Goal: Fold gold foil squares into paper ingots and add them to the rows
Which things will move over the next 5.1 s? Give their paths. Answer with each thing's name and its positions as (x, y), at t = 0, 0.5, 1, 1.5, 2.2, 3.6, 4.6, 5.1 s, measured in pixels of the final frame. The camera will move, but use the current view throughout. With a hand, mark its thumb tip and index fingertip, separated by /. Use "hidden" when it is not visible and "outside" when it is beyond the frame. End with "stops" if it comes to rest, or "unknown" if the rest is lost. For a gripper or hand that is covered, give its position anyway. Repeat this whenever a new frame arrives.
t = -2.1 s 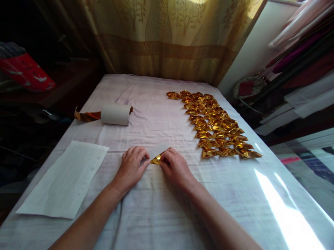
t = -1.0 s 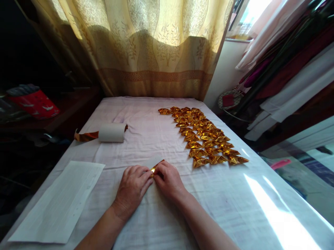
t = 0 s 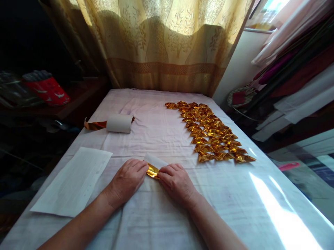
left hand: (145, 171)/(150, 168) (154, 190)/(157, 174) (154, 191)/(157, 172) (154, 192)/(159, 175) (154, 192)/(158, 175) (150, 171)/(150, 171) (150, 167)/(153, 163) (148, 169)/(152, 165)
right hand: (158, 177)/(156, 177) (164, 177)/(161, 177) (162, 171)/(164, 175) (162, 171)/(165, 174) (163, 172)/(164, 172) (163, 170)/(162, 171) (161, 165)/(159, 159) (160, 177)/(159, 161)

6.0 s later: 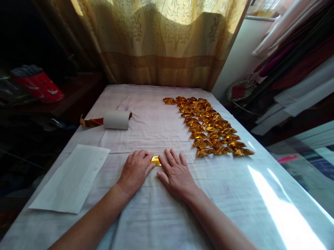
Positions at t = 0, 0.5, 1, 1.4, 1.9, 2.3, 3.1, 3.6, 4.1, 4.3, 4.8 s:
gold foil paper piece: (156, 161) (159, 163) (160, 166) (162, 165) (157, 162) (156, 163) (154, 163) (153, 162) (155, 163) (157, 163) (155, 159)
left hand: (153, 164)/(154, 157) (152, 164)/(155, 157) (153, 163)/(154, 160) (157, 169)/(164, 166) (152, 169)/(156, 168) (151, 170)/(155, 169) (153, 172)/(154, 170) (155, 174)/(154, 170) (153, 174)/(153, 171) (151, 174)/(154, 166) (143, 163)/(150, 160)
right hand: (157, 173)/(158, 156) (168, 183)/(164, 165) (170, 173)/(165, 159) (168, 174)/(164, 163) (171, 172)/(160, 162) (160, 174)/(156, 173) (157, 169)/(157, 171) (155, 170)/(158, 167) (165, 163)/(162, 162) (169, 158)/(165, 153) (173, 168)/(162, 155)

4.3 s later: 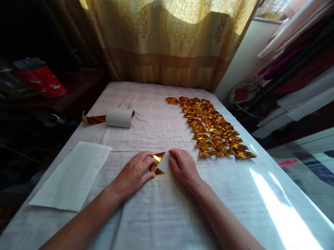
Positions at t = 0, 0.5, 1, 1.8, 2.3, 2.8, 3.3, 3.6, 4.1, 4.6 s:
left hand: (153, 173)/(156, 166) (145, 163)/(152, 159) (147, 164)/(152, 163) (157, 170)/(156, 166) (161, 170)/(157, 162) (160, 169)/(156, 163) (156, 171)/(156, 164) (150, 170)/(154, 166) (156, 166)/(153, 164) (155, 166)/(153, 164)
right hand: (172, 158)/(168, 153) (175, 168)/(165, 154) (168, 164)/(164, 164) (167, 170)/(165, 170) (166, 169)/(165, 169) (166, 169)/(166, 169) (165, 173)/(161, 171) (163, 174)/(160, 170) stops

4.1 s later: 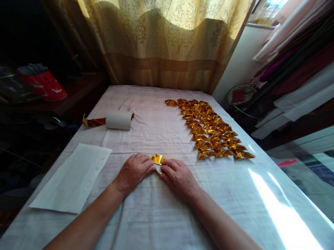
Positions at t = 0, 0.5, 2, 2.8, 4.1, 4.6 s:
left hand: (155, 167)/(153, 166) (155, 167)/(153, 166) (153, 162)/(157, 159) (155, 167)/(156, 163) (157, 177)/(161, 166) (156, 176)/(161, 166)
right hand: (161, 172)/(160, 171) (161, 175)/(160, 171) (160, 168)/(157, 155) (165, 169)/(162, 159) (169, 173)/(166, 159) (164, 182)/(160, 164)

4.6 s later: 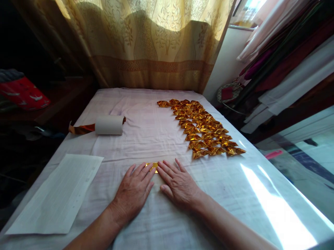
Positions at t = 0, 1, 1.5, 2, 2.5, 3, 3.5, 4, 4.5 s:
gold foil paper piece: (154, 167) (156, 167) (152, 169) (154, 168) (154, 165) (151, 142) (151, 144) (151, 146) (149, 144)
left hand: (151, 181)/(156, 170) (150, 181)/(149, 165) (145, 180)/(149, 166) (146, 177)/(148, 166) (145, 167)/(145, 169) (147, 148)/(147, 143) (144, 144)/(147, 142) (141, 147)/(147, 146) (143, 145)/(143, 141)
right hand: (160, 186)/(154, 168) (165, 178)/(163, 162) (156, 184)/(152, 166) (162, 186)/(157, 172) (165, 161)/(161, 162) (157, 144)/(150, 143) (157, 144)/(150, 141) (159, 145)/(152, 143) (156, 144)/(152, 141)

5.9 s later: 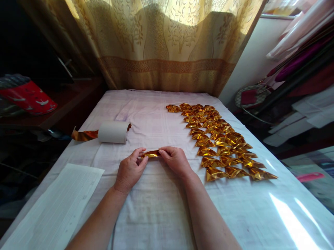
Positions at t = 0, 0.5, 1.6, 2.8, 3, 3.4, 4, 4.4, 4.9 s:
gold foil paper piece: (152, 153) (152, 152) (150, 155) (162, 136) (168, 121) (172, 110) (171, 113) stops
left hand: (146, 157)/(146, 151) (144, 155)/(144, 155) (142, 155)/(143, 158) (142, 151)/(143, 154) (142, 152)/(143, 154) (141, 153)/(143, 155) (138, 151)/(141, 154) (106, 145)/(115, 149) (103, 145)/(113, 145)
right hand: (160, 151)/(155, 152) (161, 151)/(158, 149) (158, 154)/(157, 158) (174, 137)/(172, 138) (179, 121)/(179, 123) (182, 111)/(182, 112) (177, 111)/(175, 114) (126, 131)/(129, 119) (119, 138)/(119, 127)

